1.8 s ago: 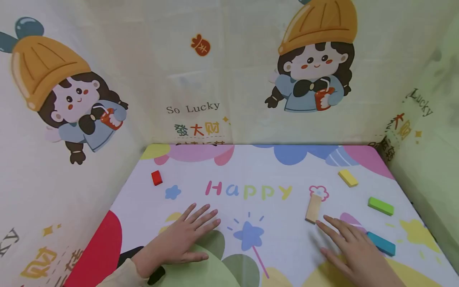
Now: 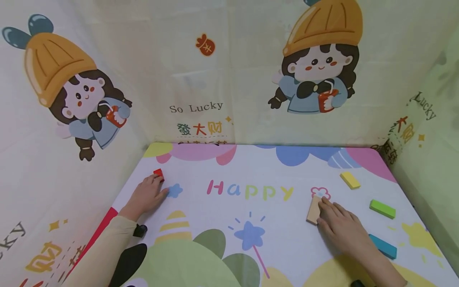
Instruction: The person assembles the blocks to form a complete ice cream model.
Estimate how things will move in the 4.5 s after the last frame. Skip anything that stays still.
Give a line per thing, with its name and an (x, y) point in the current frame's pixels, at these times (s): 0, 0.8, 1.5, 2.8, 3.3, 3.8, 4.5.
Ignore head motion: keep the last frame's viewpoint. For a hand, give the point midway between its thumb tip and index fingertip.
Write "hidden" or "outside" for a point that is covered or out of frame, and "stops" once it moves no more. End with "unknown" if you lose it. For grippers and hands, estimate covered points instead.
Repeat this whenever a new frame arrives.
plain wooden block: (314, 210) (314, 210) (308, 214) (278, 224) (270, 227) (266, 229) (264, 230)
red block: (158, 175) (158, 176) (159, 175) (203, 174) (217, 176) (232, 178) (246, 185)
left hand: (162, 186) (160, 189) (163, 187) (199, 188) (213, 190) (227, 193) (241, 185)
right hand: (320, 213) (318, 217) (311, 222) (281, 233) (272, 236) (268, 238) (266, 238)

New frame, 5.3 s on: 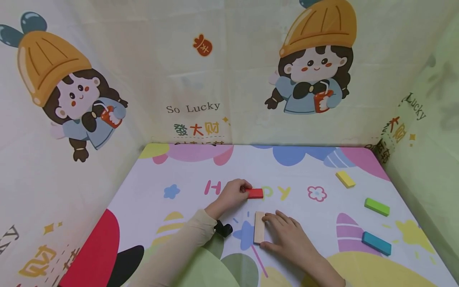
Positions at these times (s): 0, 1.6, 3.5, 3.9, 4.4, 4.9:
red block: (255, 193) (260, 207) stops
blue block: (377, 243) (377, 243) (374, 239) (367, 232) (361, 224) (350, 214)
left hand: (250, 193) (258, 225) (258, 229) stops
right hand: (262, 235) (268, 236) (388, 248) (383, 241) (375, 229) (363, 216)

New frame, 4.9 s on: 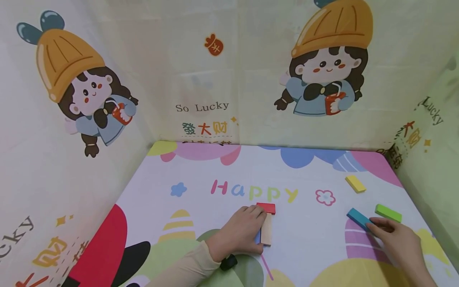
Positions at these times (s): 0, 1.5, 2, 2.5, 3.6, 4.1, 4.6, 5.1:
blue block: (361, 219) (318, 191) (302, 185) (288, 183) (269, 190) (267, 193) (266, 199) (266, 199)
right hand: (374, 223) (327, 195) (309, 187) (295, 183) (275, 190) (274, 193) (272, 199) (272, 200)

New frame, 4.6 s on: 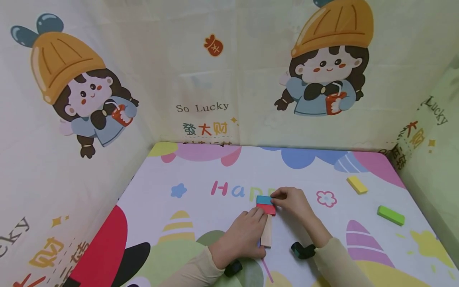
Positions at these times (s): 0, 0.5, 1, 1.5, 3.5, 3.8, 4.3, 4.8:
green block: (391, 215) (391, 215) (391, 215) (391, 215) (385, 214) (377, 210) (364, 205) (349, 197)
right hand: (272, 200) (272, 201) (273, 202) (285, 200) (401, 219) (393, 214) (379, 207) (363, 201)

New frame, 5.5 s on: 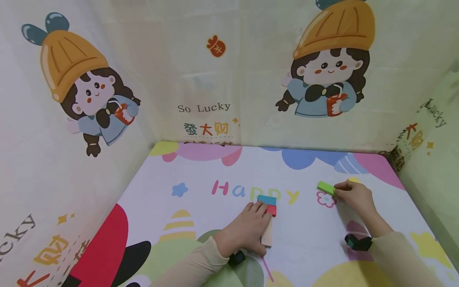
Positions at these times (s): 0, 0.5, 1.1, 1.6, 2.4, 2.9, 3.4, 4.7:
green block: (328, 189) (312, 185) (298, 183) (284, 182) (272, 185) (268, 191) stops
right hand: (339, 191) (321, 187) (306, 184) (292, 184) (279, 185) (274, 190) (274, 192) (299, 190)

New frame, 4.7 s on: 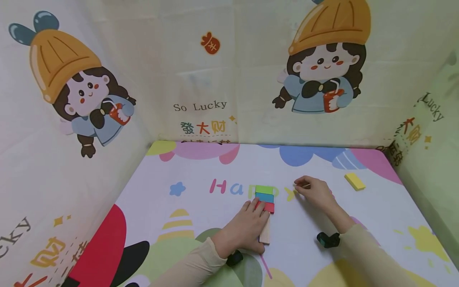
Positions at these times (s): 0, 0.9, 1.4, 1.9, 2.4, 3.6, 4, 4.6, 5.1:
yellow block: (355, 181) (355, 181) (353, 181) (354, 182) (343, 180) (302, 177) (291, 177) (277, 176) (269, 178)
right hand: (297, 187) (353, 182) (363, 186) (364, 185) (353, 183) (309, 178) (297, 177) (284, 179) (276, 179)

